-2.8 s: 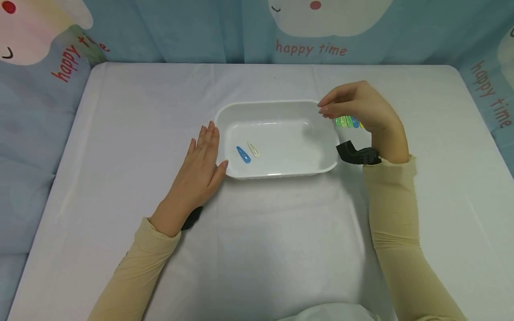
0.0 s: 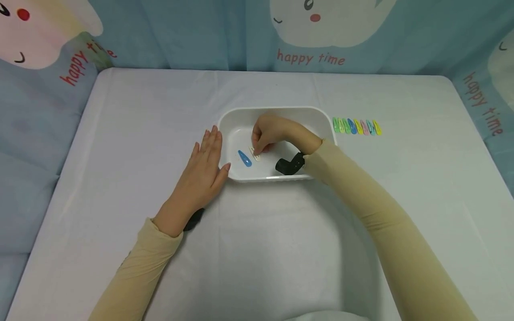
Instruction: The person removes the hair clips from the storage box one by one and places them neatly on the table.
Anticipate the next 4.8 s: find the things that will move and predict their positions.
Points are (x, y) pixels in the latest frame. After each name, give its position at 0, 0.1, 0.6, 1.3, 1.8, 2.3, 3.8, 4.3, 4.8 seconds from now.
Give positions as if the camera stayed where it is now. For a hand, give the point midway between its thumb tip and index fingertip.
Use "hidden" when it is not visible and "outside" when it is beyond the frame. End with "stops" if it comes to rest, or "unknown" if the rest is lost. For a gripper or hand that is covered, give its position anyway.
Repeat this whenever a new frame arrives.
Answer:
white hair clip: (255, 154) (255, 154) (257, 154) (259, 151) (264, 145) (271, 139) (299, 120) (312, 118) (327, 111)
right hand: (252, 151) (252, 152) (252, 153) (254, 150) (259, 143) (266, 136) (296, 119) (310, 115) (324, 110)

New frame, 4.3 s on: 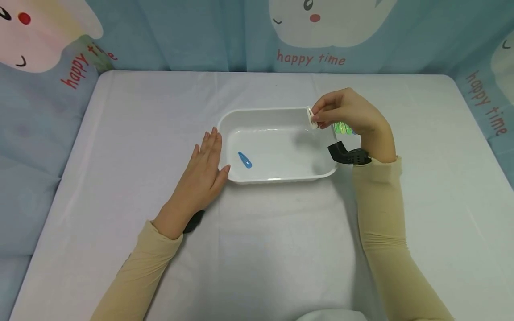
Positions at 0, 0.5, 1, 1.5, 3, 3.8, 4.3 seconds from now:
white hair clip: (312, 119) (327, 112) (339, 109) (350, 106) (377, 108) (387, 114) (388, 119)
right hand: (309, 116) (324, 111) (337, 108) (349, 106) (378, 106) (388, 111) (388, 116)

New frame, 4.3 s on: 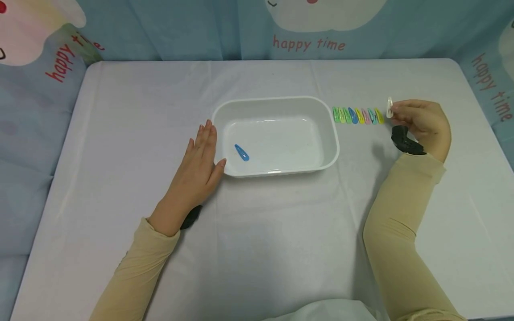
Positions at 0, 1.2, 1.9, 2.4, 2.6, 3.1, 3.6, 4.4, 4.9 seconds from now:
right hand: (389, 104) (385, 111) (388, 111) (391, 111) (390, 108) (380, 96) (364, 90) (323, 95) (301, 106)

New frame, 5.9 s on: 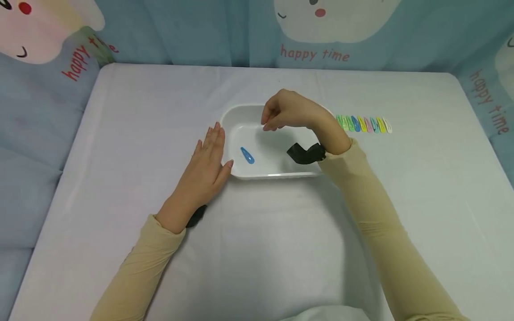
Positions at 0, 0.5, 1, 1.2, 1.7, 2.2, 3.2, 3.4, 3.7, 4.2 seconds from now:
blue hair clip: (247, 155) (247, 155) (248, 155) (248, 156) (248, 155) (249, 154) (263, 137) (267, 134) (272, 133) (287, 128)

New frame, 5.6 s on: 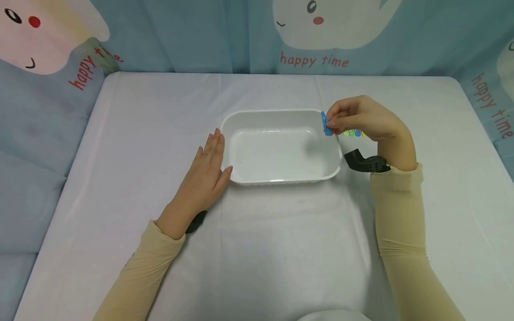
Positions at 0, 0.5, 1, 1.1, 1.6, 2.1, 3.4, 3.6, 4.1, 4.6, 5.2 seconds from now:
blue hair clip: (326, 124) (337, 118) (350, 114) (353, 113) (366, 109) (380, 109) (401, 115) (401, 118) (399, 121) (398, 127) (396, 129)
right hand: (325, 124) (337, 118) (350, 113) (352, 113) (367, 108) (382, 108) (403, 111) (402, 113) (401, 117) (399, 123) (395, 124)

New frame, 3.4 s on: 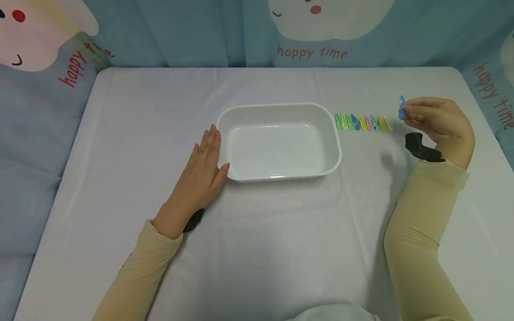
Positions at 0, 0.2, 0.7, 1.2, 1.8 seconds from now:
blue hair clip: (402, 108) (401, 111) (400, 115) (398, 120) (396, 122)
right hand: (404, 104) (403, 106) (401, 111) (399, 116) (396, 117)

